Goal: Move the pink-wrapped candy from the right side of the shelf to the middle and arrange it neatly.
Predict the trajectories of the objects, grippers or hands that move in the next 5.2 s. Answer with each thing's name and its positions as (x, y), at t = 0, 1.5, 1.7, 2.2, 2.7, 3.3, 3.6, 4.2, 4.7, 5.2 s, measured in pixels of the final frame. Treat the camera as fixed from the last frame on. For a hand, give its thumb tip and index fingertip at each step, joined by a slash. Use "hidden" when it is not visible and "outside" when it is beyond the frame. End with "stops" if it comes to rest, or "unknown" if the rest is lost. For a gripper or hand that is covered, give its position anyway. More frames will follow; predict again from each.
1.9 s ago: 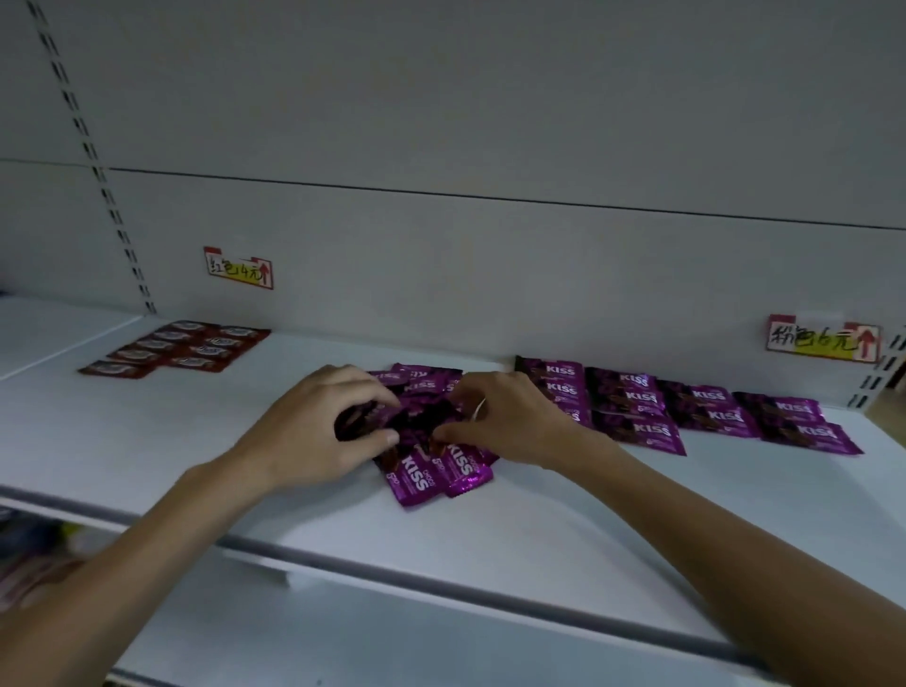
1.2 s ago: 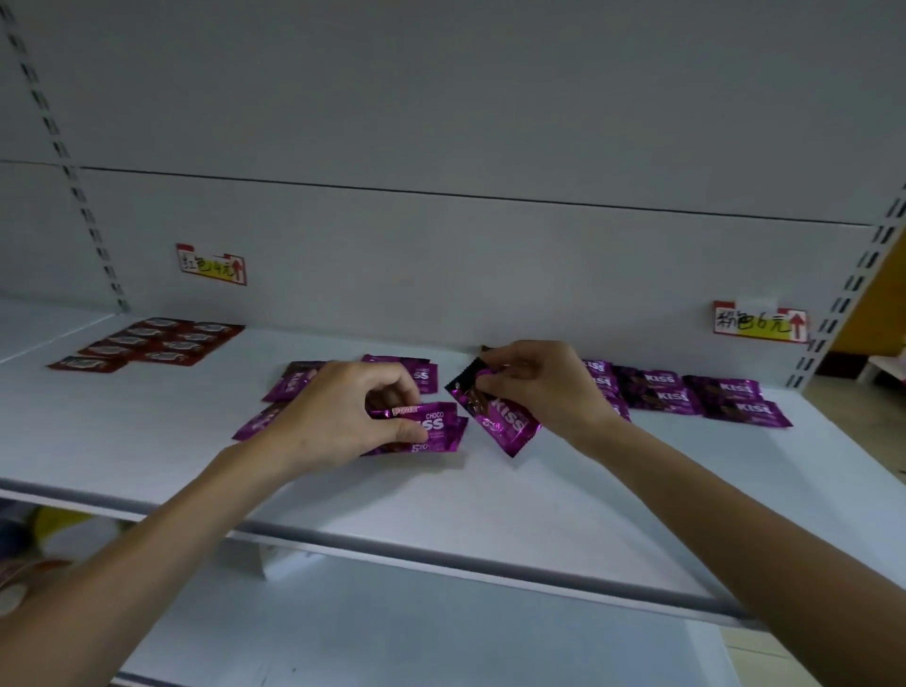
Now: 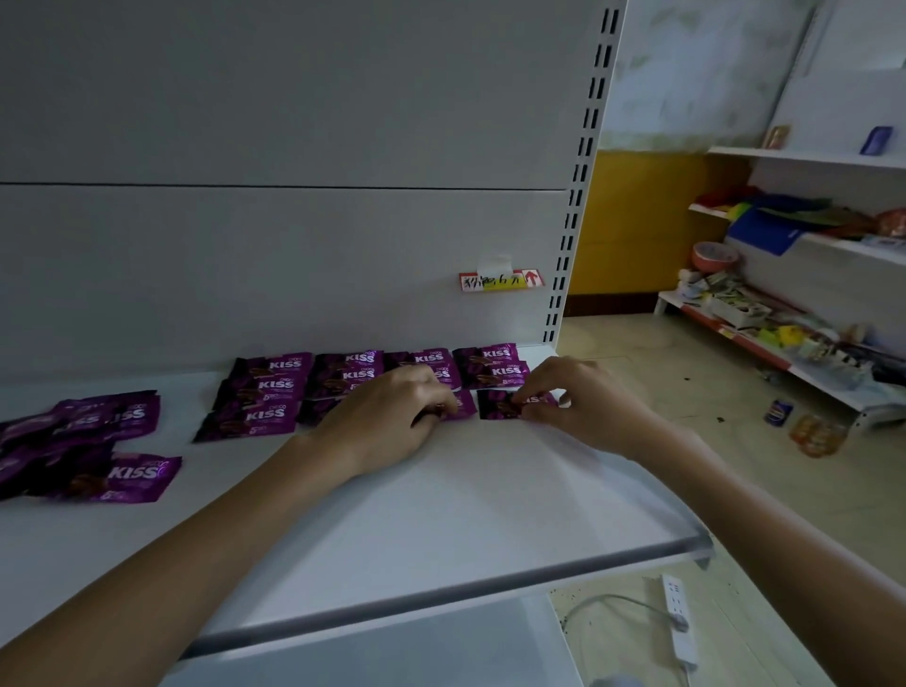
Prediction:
pink KISS candy packet: (446, 405) (416, 408) stops
pink KISS candy packet: hidden outside outside outside (181, 440) (254, 491) (261, 467) (237, 454) (218, 497) (221, 481)
pink KISS candy packet: (120, 477) (108, 485) (95, 471) (131, 470) (309, 455) (372, 466) (363, 460) (338, 442) stops
left hand: (438, 407)/(459, 404) outside/(16, 434) outside/(12, 450) outside (176, 434)/(180, 419) (270, 500)/(266, 471) (238, 469)/(275, 449) (241, 463)/(253, 441) (183, 502)/(243, 484) (209, 498)/(225, 480)
right hand: (520, 410)/(509, 399) (68, 472)/(95, 428) (54, 498)/(82, 454) (127, 447)/(107, 438) (298, 433)/(280, 421) (355, 465)/(352, 454) (347, 466)/(344, 446) (324, 448)/(320, 435) stops

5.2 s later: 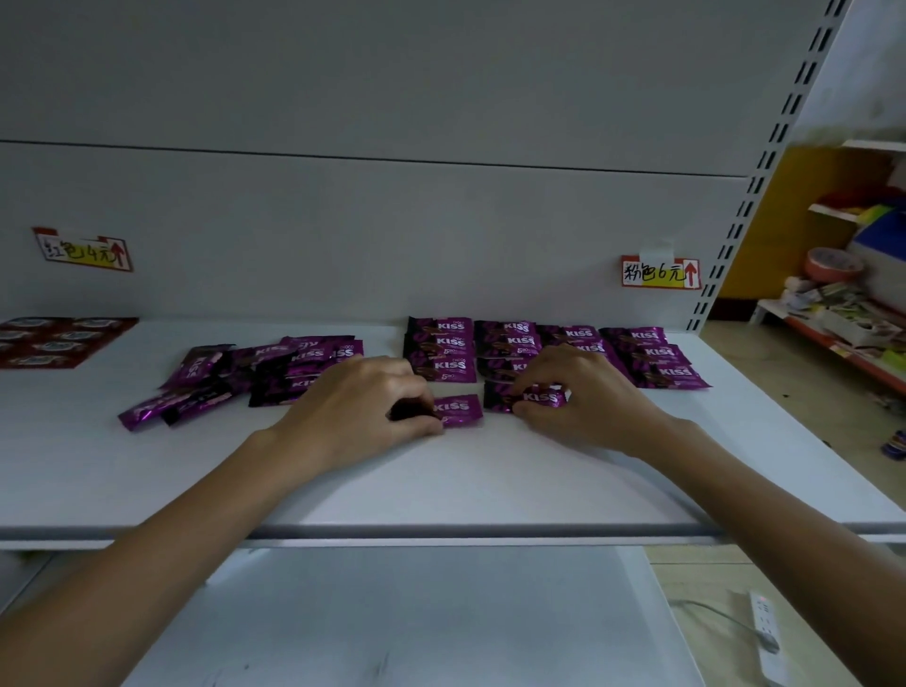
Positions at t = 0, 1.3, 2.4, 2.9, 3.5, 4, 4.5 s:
pink KISS candy packet: (440, 412) hidden hidden hidden (431, 396) stops
pink KISS candy packet: (283, 392) (275, 405) (255, 424) (250, 419) (447, 361) (607, 403) (595, 400)
pink KISS candy packet: hidden (324, 363) (342, 430) (346, 398) (552, 356) (708, 414) (673, 408)
left hand: (447, 421)/(434, 414) (276, 416)/(275, 391) (256, 438)/(273, 395) (255, 439)/(262, 397) (473, 382)/(464, 343) (643, 412)/(627, 383) (637, 406)/(617, 385)
right hand: (515, 402)/(508, 392) (322, 376)/(298, 334) (283, 450)/(306, 414) (303, 412)/(310, 385) (526, 367)/(525, 336) (712, 421)/(697, 398) (689, 407)/(672, 391)

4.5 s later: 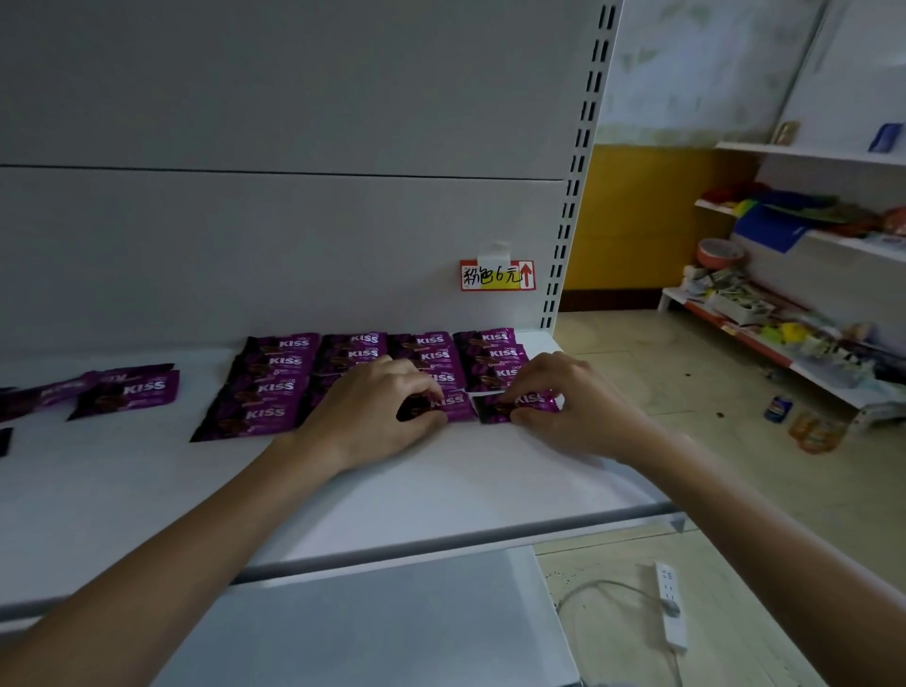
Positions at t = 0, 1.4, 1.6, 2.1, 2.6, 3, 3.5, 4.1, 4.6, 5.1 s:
pink KISS candy packet: (437, 407) (462, 401) stops
pink KISS candy packet: (515, 407) (530, 395) stops
pink KISS candy packet: hidden outside outside outside outside outside (106, 465) (203, 479) (231, 459) (237, 453)
pink KISS candy packet: (126, 394) (110, 397) (115, 401) (81, 417) (89, 417) (110, 394) (259, 424) (301, 493) (306, 458) (300, 453)
left hand: (455, 412)/(445, 391) outside outside outside outside (30, 394)/(23, 381) (128, 457)/(127, 455) (208, 483)/(232, 474) (229, 465)/(252, 454) (232, 462)/(253, 447)
right hand: (508, 408)/(497, 393) (128, 389)/(121, 359) (98, 407)/(105, 376) (93, 395)/(56, 390) (144, 370)/(78, 379) (138, 367)/(117, 357) (267, 425)/(243, 406) (339, 488)/(318, 457) (348, 457)/(332, 430) (342, 445)/(335, 425)

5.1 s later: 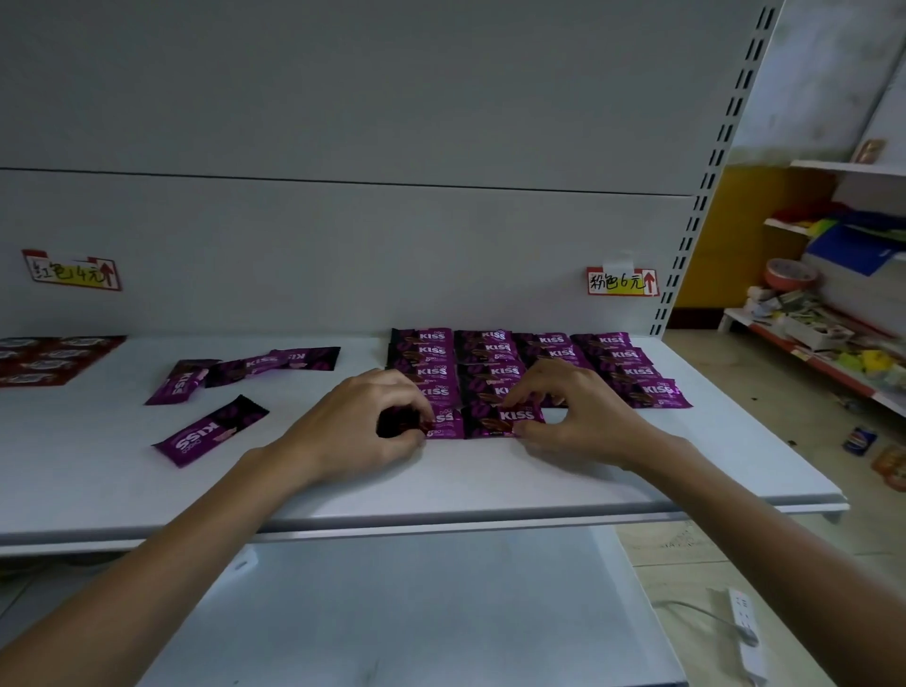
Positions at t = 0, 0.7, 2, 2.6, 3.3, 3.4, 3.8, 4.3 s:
pink KISS candy packet: (211, 431) (206, 422) (196, 418) (209, 439) (244, 419) (233, 409) (336, 400) (527, 391)
pink KISS candy packet: (309, 360) (310, 360) (292, 420) (303, 418) (334, 398) (338, 387) (433, 384) (615, 400)
left hand: (427, 428)/(440, 418) (245, 435)/(239, 394) (190, 396)/(214, 391) (204, 430)/(236, 424) (225, 407)/(233, 411) (217, 384)/(227, 394) (335, 377)/(349, 379) (537, 409)/(534, 356)
right hand: (511, 423)/(502, 405) (302, 367)/(290, 332) (297, 414)/(284, 411) (287, 432)/(290, 413) (321, 412)/(313, 374) (326, 401)/(319, 366) (418, 396)/(412, 358) (607, 412)/(591, 382)

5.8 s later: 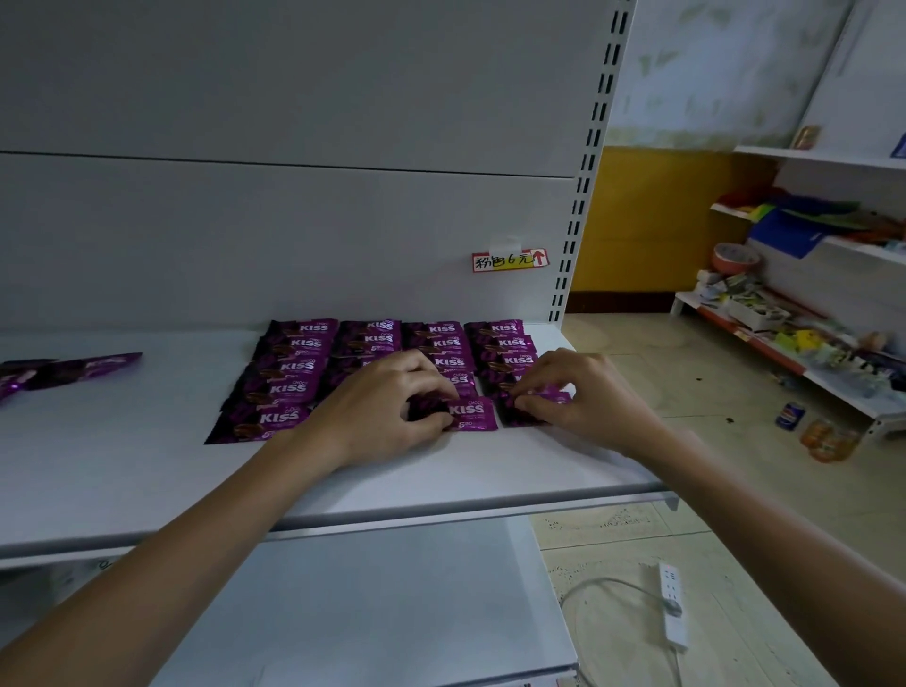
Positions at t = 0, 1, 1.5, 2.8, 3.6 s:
pink KISS candy packet: (454, 414) (481, 414) stops
pink KISS candy packet: (14, 378) outside (26, 407) (199, 410) (263, 458)
pink KISS candy packet: (85, 370) (83, 369) (112, 378) (360, 452) (354, 463)
left hand: (454, 414)/(464, 392) outside/(17, 375) outside/(2, 381) (171, 398)/(188, 405) (247, 445)/(277, 426)
right hand: (514, 399)/(506, 392) (97, 385)/(87, 346) (111, 349)/(120, 374) (337, 452)/(328, 427) (328, 468)/(333, 445)

